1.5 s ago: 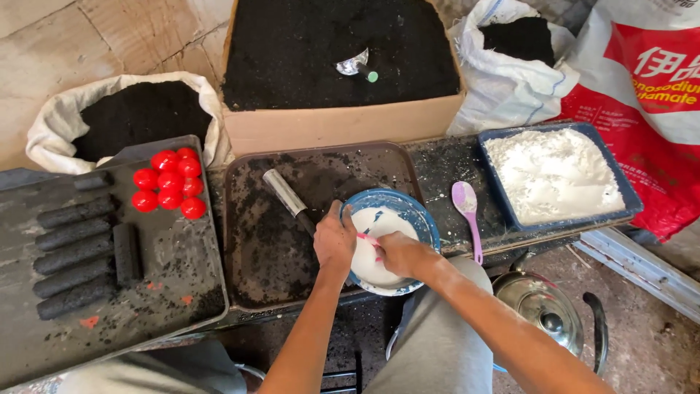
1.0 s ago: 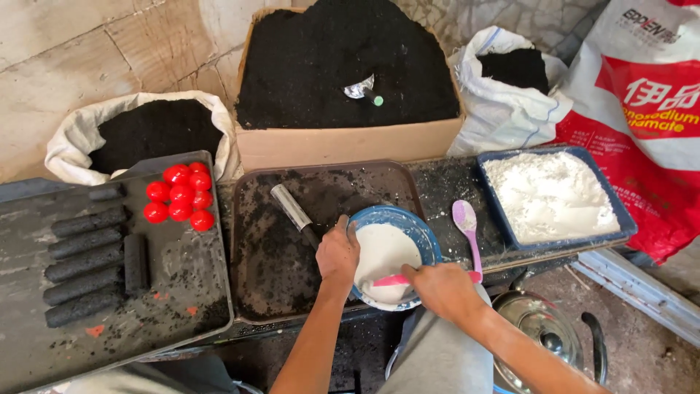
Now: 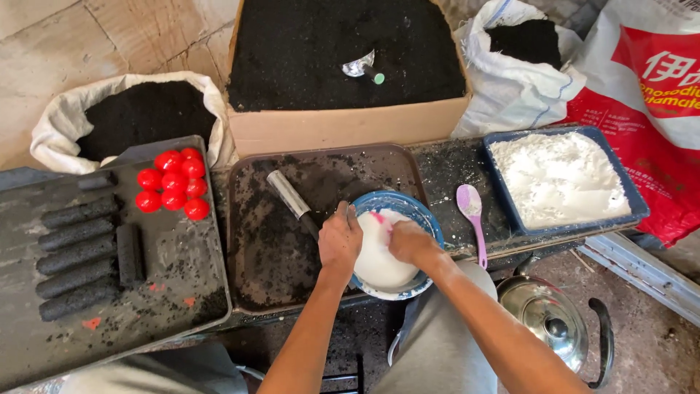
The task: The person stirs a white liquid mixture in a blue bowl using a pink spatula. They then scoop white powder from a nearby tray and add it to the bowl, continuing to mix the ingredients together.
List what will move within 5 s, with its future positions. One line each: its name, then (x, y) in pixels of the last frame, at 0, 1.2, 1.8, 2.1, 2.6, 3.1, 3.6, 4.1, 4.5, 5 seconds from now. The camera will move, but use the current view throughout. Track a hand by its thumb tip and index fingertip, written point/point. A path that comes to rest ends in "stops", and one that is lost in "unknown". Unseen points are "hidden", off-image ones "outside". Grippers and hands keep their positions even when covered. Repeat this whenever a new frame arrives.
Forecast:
pink spatula: (382, 221) (419, 227) (405, 234) (399, 245) (408, 267) stops
purple plastic spoon: (475, 217) (475, 217) (475, 217) (475, 217) (475, 217) (479, 214) (559, 198) (561, 195) (548, 192) (545, 192)
right hand: (391, 242)/(398, 239) (434, 233)/(436, 231) (420, 248)/(419, 242) (410, 260)/(414, 256) (452, 237)/(451, 233) (478, 232)/(491, 233) (559, 219)/(570, 219) (556, 209)/(568, 209) (547, 204)/(553, 206) (545, 198)/(548, 205)

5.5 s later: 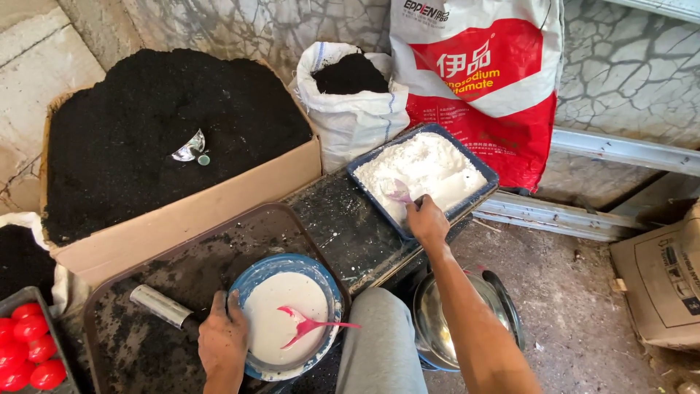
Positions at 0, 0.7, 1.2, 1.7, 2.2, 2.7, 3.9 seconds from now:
purple plastic spoon: (405, 198) (408, 194) (395, 205) (320, 285) (300, 292) (290, 303) (304, 302)
right hand: (410, 202)/(417, 208) (414, 203)/(419, 211) (409, 216)/(416, 227) (342, 290)/(350, 286) (327, 299)/(328, 277) (319, 308)/(318, 290) (342, 308)/(339, 299)

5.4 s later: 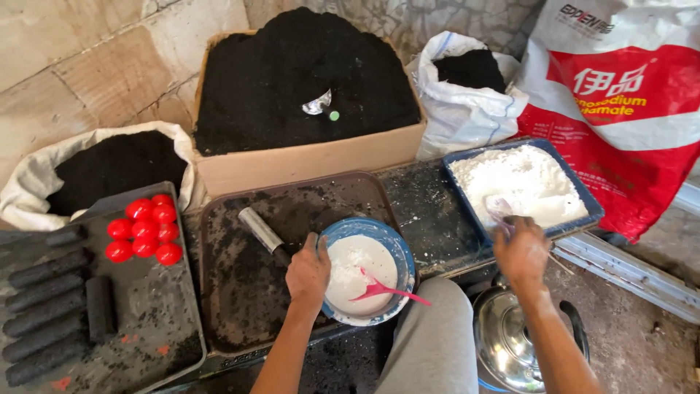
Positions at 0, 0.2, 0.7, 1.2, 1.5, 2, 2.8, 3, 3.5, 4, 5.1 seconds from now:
pink spatula: (382, 289) (382, 289) (374, 287) (383, 283) (391, 272) (385, 256) (390, 252) (391, 252) (395, 246) (392, 246) (370, 259)
right hand: (498, 230)/(506, 224) (428, 240)/(432, 238) (382, 295)/(390, 288) (392, 285)/(408, 292) (403, 277)/(417, 280) (410, 262)/(402, 255) (421, 258)/(412, 249) (424, 259)/(419, 251) (425, 259)/(424, 242) (417, 258)/(427, 247) (389, 254)/(394, 260)

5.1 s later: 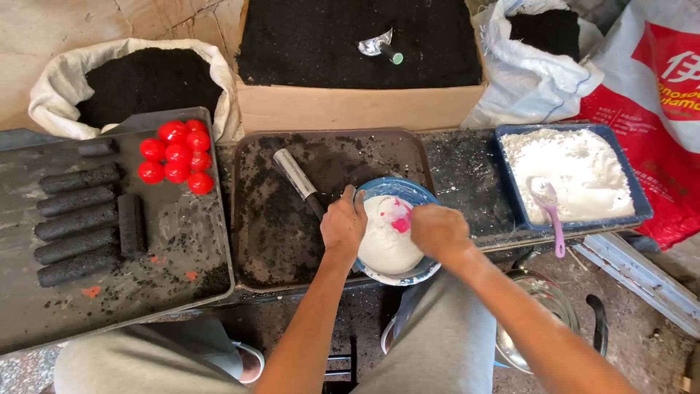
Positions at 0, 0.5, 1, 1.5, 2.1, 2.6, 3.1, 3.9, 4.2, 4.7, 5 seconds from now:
pink spatula: (402, 222) (429, 211) (414, 213) (400, 220) (400, 244) (427, 223) (404, 222) (410, 248) (399, 250) (389, 248) (395, 247)
right hand: (424, 220)/(428, 227) (453, 230)/(452, 224) (425, 220)/(432, 226) (407, 228)/(407, 223) (427, 255)/(411, 240) (453, 240)/(453, 236) (427, 244)/(424, 238) (415, 260)/(421, 252) (400, 264)/(410, 256) (397, 264)/(397, 258) (424, 259)/(409, 246)

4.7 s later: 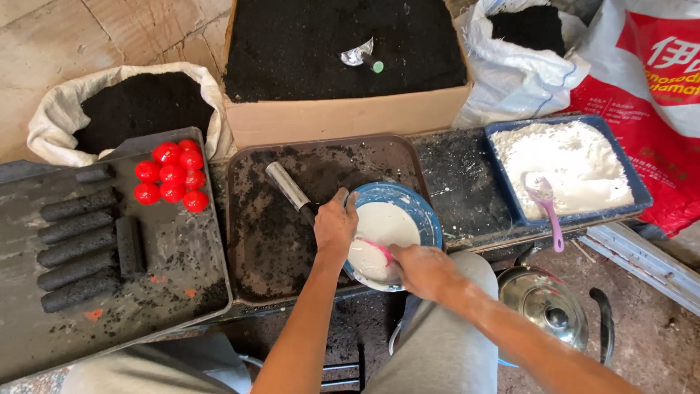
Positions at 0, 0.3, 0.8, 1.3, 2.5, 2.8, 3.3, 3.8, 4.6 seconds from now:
pink spatula: (384, 253) (389, 252) (413, 238) (414, 217) (388, 251) (403, 249) (395, 203) (407, 219) (397, 240)
left hand: (354, 195)/(343, 191) (354, 198)/(345, 194) (353, 199)/(348, 194) (354, 195)/(351, 193) (353, 196)/(344, 192) (357, 197)/(348, 191) (354, 199)/(346, 196) (342, 210)/(336, 209) (346, 209)/(338, 203)
right hand: (393, 269)/(393, 262) (418, 262)/(404, 250) (439, 248)/(439, 248) (422, 224)/(426, 224) (410, 260)/(401, 253) (430, 259)/(422, 252) (418, 212)/(410, 204) (429, 222)/(430, 230) (406, 249)/(413, 256)

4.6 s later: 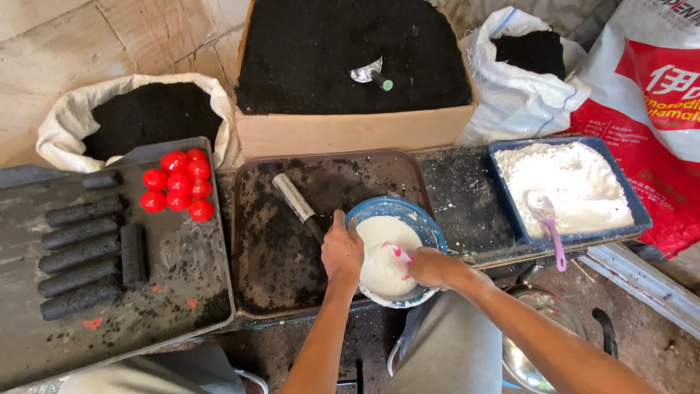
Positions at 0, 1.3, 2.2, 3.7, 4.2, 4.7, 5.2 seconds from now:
pink spatula: (400, 254) (396, 215) (400, 262) (395, 229) (378, 243) (381, 265) (400, 273)
left hand: (353, 222)/(344, 215) (359, 220)/(349, 211) (355, 219)/(345, 211) (360, 214)/(356, 211) (356, 212)/(349, 207) (358, 213)/(348, 207) (362, 209)/(354, 203)
right hand: (410, 263)/(416, 270) (412, 217)/(409, 217) (410, 272)/(418, 281) (402, 232)/(403, 234) (385, 250)/(384, 250) (394, 268)/(400, 266) (419, 279)/(411, 270)

